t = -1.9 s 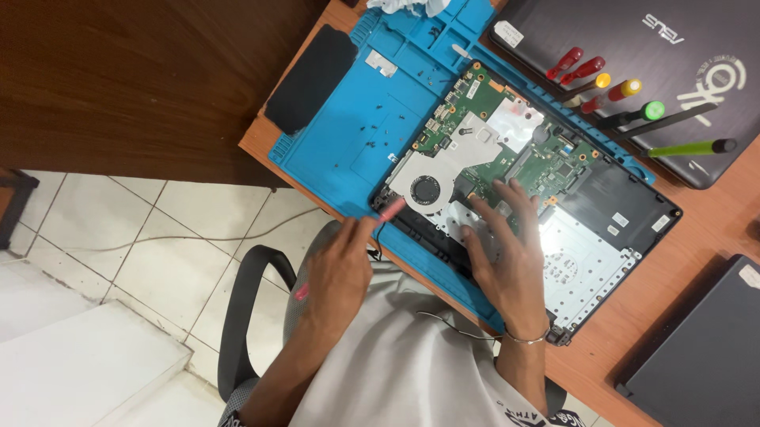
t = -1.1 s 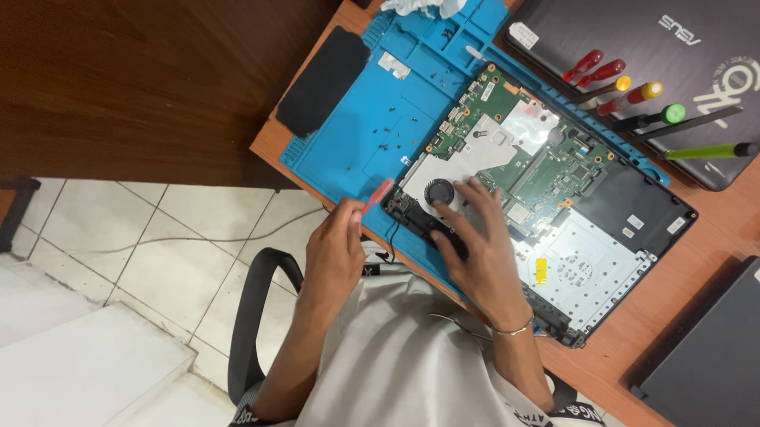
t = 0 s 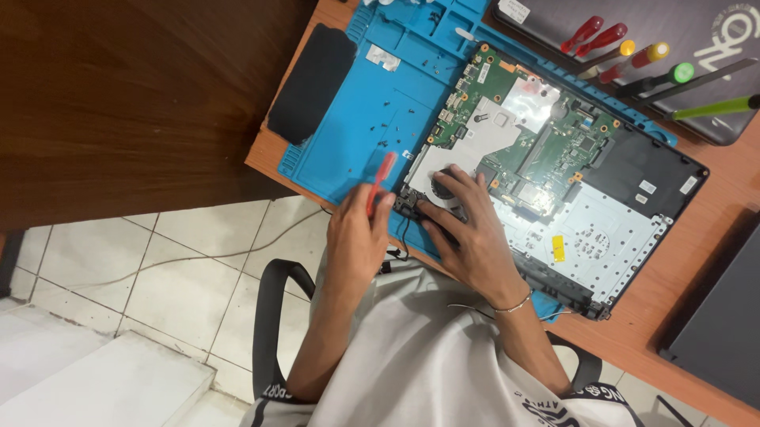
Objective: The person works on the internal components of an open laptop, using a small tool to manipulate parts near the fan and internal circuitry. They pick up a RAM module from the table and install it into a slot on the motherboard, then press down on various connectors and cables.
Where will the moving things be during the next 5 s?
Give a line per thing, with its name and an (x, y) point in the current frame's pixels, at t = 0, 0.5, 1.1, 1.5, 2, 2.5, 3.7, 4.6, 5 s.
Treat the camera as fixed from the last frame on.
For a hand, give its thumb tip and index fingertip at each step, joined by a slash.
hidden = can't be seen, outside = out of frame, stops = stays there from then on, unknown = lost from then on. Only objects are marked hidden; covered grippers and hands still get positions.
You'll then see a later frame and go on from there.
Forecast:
pink toothbrush: (376, 186) (383, 173) (388, 172) (397, 184) (404, 164) (409, 157) (404, 154) (376, 170) (384, 170)
left hand: (391, 195)/(380, 187) (406, 188)/(389, 197) (406, 192)/(384, 197) (387, 191)/(383, 200) (395, 174)/(390, 179) (403, 171)/(396, 175) (390, 162)/(384, 164) (364, 167)/(353, 184) (372, 183)/(375, 178)
right hand: (427, 227)/(420, 206) (429, 227)/(421, 204) (435, 227)/(421, 199) (440, 209)/(437, 181) (436, 209)/(436, 181) (437, 208)/(437, 179) (434, 208)/(433, 181) stops

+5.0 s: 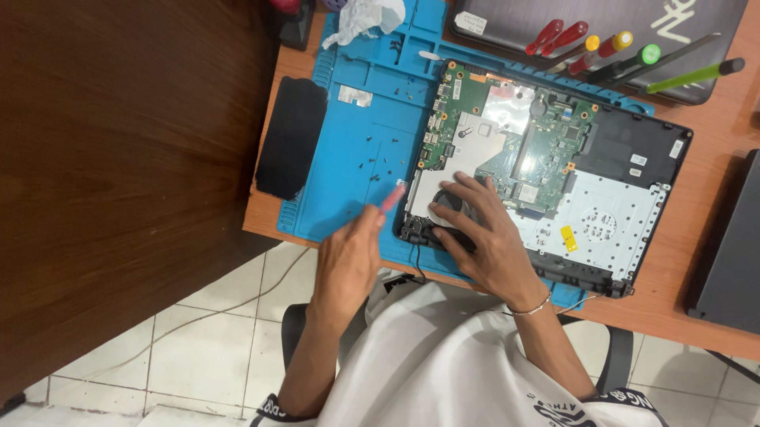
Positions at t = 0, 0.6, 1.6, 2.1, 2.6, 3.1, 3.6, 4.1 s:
pink toothbrush: (385, 206) (392, 222) (398, 193) (401, 182) (406, 167) (415, 173) (426, 163) (455, 149)
left hand: (376, 223)/(377, 216) (386, 229)/(381, 235) (391, 208)/(387, 210) (398, 199)/(391, 200) (401, 182)/(396, 186) (404, 188)/(398, 193) (417, 175)/(409, 182) (441, 159)/(434, 163)
right hand: (439, 234)/(432, 209) (439, 234)/(432, 210) (439, 236)/(432, 212) (441, 238)/(433, 213) (446, 238)/(440, 213) (456, 235)/(451, 209) (478, 226)/(478, 196) (500, 212)/(504, 183)

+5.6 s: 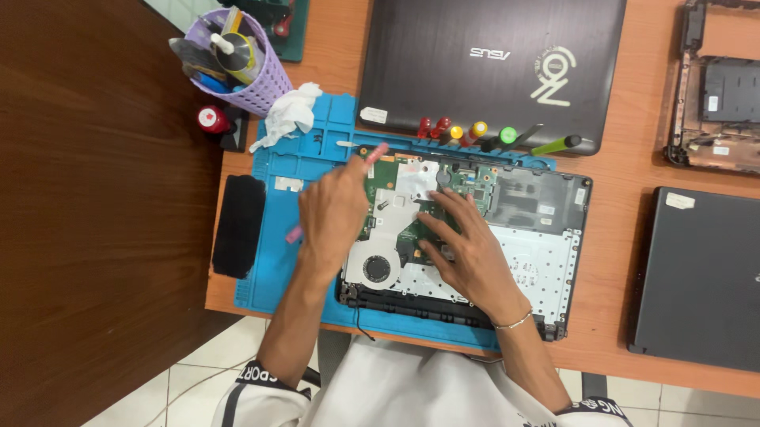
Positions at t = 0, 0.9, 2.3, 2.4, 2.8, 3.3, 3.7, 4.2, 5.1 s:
pink toothbrush: (370, 160) (374, 154) (435, 169) (437, 170) (452, 178) (475, 205) (477, 197) (477, 217) (431, 239)
left hand: (359, 169)/(360, 170) (372, 160)/(364, 170) (424, 169)/(435, 162) (428, 169)/(445, 164) (451, 178)/(443, 178) (467, 201)/(469, 201) (468, 206)/(473, 199) (469, 224)/(472, 217) (416, 253)/(425, 250)
right hand: (422, 245)/(419, 216) (443, 244)/(442, 213) (477, 248)/(480, 218) (479, 247)/(481, 219) (487, 251)/(490, 221) (514, 254)/(519, 226) (517, 256)/(523, 229) (517, 256)/(524, 229) (507, 267)/(511, 237)

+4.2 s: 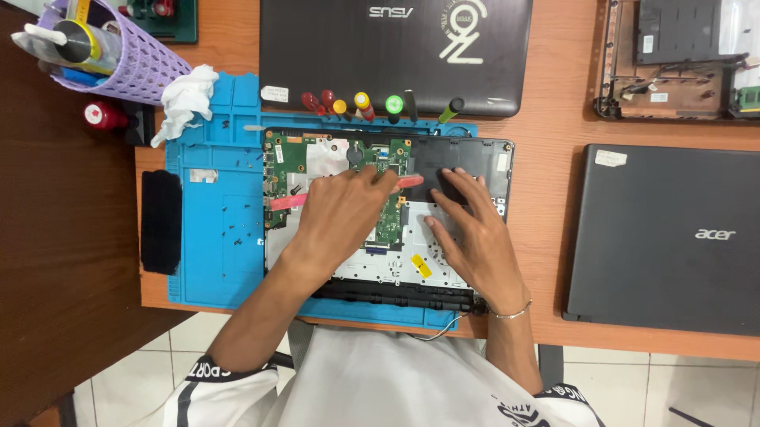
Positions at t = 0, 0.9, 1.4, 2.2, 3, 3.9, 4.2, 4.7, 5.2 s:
pink toothbrush: (400, 184) (356, 213) (292, 211) (49, 166) (80, 59) (36, 69) stops
left hand: (375, 193)/(379, 185) (325, 228)/(336, 224) (269, 238)/(277, 210) (21, 179)/outside (72, 67)/(61, 66) (240, 200)/(245, 192) (256, 210)/(251, 196) stops
right hand: (429, 221)/(434, 192) (417, 233)/(417, 202) (383, 245)/(377, 213) (217, 194)/(206, 124) (213, 168)/(202, 106) (328, 201)/(328, 159) (324, 220)/(323, 184) (314, 228)/(313, 206) (301, 223)/(292, 203)

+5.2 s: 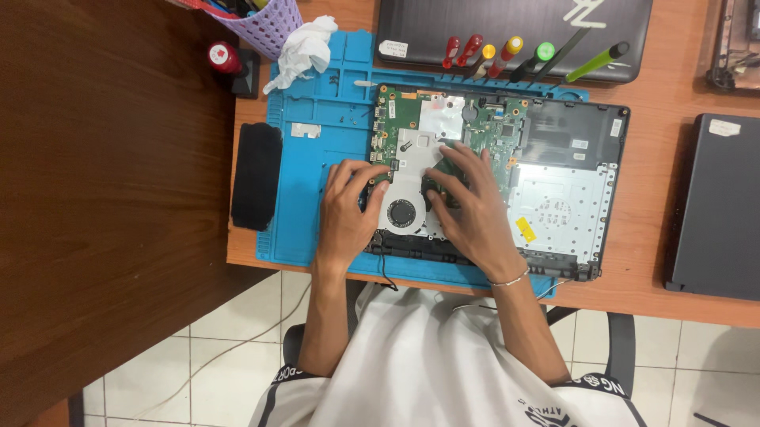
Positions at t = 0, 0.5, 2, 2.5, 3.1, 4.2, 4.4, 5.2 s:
opened laptop with exposed motherboard: (495, 183) (495, 183) (495, 183) (495, 183) (487, 183) (506, 228) (501, 227) (527, 273)
left hand: (386, 185)/(385, 168) (386, 185)/(387, 169) (389, 178)/(388, 170) (390, 178)/(386, 172) (383, 168)/(368, 152) (366, 226)/(382, 225) (357, 250)/(369, 233) (483, 207)/(485, 214)
right hand: (432, 196)/(429, 174) (415, 194)/(409, 170) (413, 196)/(408, 172) (445, 196)/(442, 174) (605, 212)/(615, 197) (716, 301)/(637, 243) (622, 271)/(612, 238) (658, 337)/(629, 296)

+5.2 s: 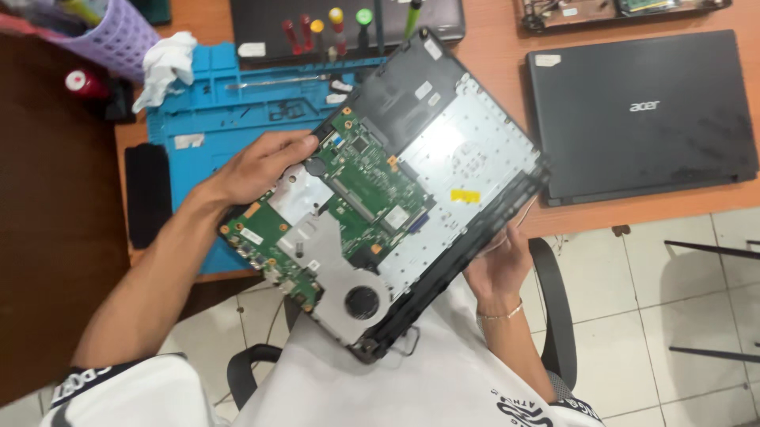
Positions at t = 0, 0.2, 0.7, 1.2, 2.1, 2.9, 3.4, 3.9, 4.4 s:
opened laptop with exposed motherboard: (387, 202) (390, 198) (361, 199) (361, 178) (403, 190) (354, 156) (362, 146) (356, 144) (350, 136)
left hand: (312, 142)/(331, 156) (301, 169)/(326, 172) (257, 206)/(280, 213) (267, 251)/(273, 235) (264, 211)/(272, 208) (235, 184)/(240, 183) (265, 163)/(247, 182) (253, 144)/(243, 170) (246, 141)/(238, 165)
right hand: (510, 228)/(485, 203) (468, 219)/(458, 206) (476, 164)/(433, 144) (534, 260)/(502, 201) (509, 171)/(499, 154) (453, 115)/(458, 93) (451, 87)/(466, 85) (450, 88)/(462, 75) (446, 81)/(456, 66)

